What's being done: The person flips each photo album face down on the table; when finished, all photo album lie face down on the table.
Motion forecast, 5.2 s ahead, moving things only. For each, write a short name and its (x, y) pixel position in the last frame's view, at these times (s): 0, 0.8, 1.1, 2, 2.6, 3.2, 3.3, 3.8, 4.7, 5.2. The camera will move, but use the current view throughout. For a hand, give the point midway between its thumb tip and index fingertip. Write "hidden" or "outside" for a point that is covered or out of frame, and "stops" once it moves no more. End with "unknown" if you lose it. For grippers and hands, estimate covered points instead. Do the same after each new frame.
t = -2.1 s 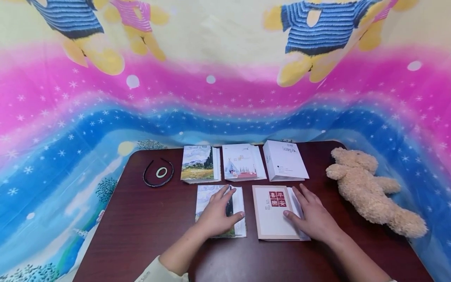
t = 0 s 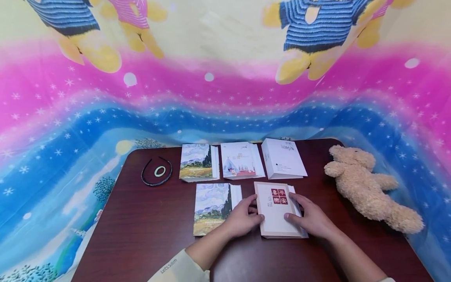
beige photo album with red Chinese characters: (279, 210) (279, 209) (279, 207) (275, 205) (272, 204) (271, 203) (272, 203) (276, 203) (282, 201) (285, 202)
left hand: (263, 206) (267, 204) (268, 203) (270, 201) (271, 202) (275, 202) (275, 202) (276, 198) (276, 198) (282, 201)
right hand: (291, 204) (288, 205) (287, 204) (282, 203) (279, 203) (279, 202) (279, 201) (286, 195) (290, 194) (294, 194)

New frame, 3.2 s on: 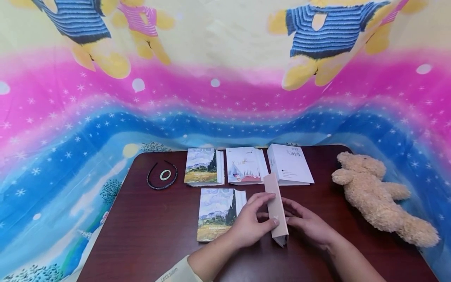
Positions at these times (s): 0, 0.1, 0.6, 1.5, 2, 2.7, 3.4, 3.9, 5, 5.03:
beige photo album with red Chinese characters: (276, 210) (277, 210) (282, 210) (287, 208) (291, 209) (294, 210) stops
left hand: (280, 209) (280, 209) (281, 205) (282, 205) (287, 208) (289, 215) (289, 219) (286, 220) stops
right hand: (284, 209) (284, 208) (291, 202) (295, 201) (300, 201) (307, 201) (315, 203) (317, 204) (319, 210) (319, 211)

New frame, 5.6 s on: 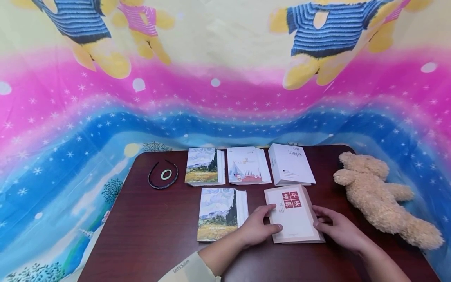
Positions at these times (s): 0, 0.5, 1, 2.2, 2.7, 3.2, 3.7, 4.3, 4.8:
left hand: (282, 217) (281, 216) (279, 215) (258, 209) (243, 206) (230, 206) (219, 207) (208, 209) (208, 213)
right hand: (316, 216) (314, 216) (310, 212) (277, 210) (262, 211) (253, 211) (243, 213) (237, 214) (235, 215)

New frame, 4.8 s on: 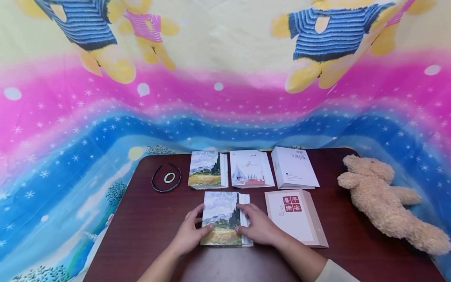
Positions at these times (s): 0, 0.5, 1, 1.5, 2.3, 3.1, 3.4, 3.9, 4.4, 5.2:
landscape painting photo album with green spine: (226, 219) (226, 219) (225, 218) (224, 218) (225, 216) (224, 215) (222, 215) stops
left hand: (211, 216) (212, 215) (211, 214) (212, 211) (214, 208) (217, 207) (217, 206) (216, 204) (219, 203) (221, 203)
right hand: (238, 218) (239, 218) (237, 219) (238, 218) (237, 217) (232, 218) (229, 218) (225, 218) (224, 217) (225, 209)

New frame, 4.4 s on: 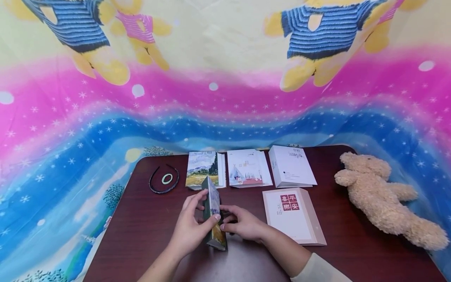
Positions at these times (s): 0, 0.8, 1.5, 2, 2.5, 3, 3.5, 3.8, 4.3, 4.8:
landscape painting photo album with green spine: (214, 214) (216, 213) (220, 212) (224, 212) (230, 212) (234, 212) (236, 214) (235, 215) (231, 216) (224, 218)
left hand: (215, 203) (218, 203) (219, 205) (222, 206) (227, 207) (232, 209) (236, 216) (234, 217) (231, 218) (226, 219)
right hand: (221, 217) (222, 209) (227, 205) (230, 203) (237, 203) (243, 202) (250, 204) (252, 207) (249, 209) (245, 211)

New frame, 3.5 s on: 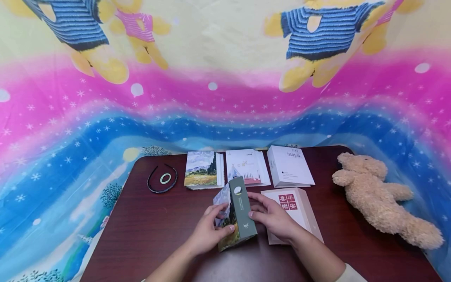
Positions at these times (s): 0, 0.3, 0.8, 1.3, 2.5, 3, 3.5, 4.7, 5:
landscape painting photo album with green spine: (235, 214) (234, 215) (230, 216) (223, 218) (213, 221) stops
left hand: (234, 215) (233, 216) (229, 217) (224, 219) (215, 224) (216, 224) (216, 225) (207, 203) (202, 196)
right hand: (249, 204) (250, 206) (247, 209) (243, 211) (235, 223) (238, 224) (239, 224) (227, 200) (224, 193)

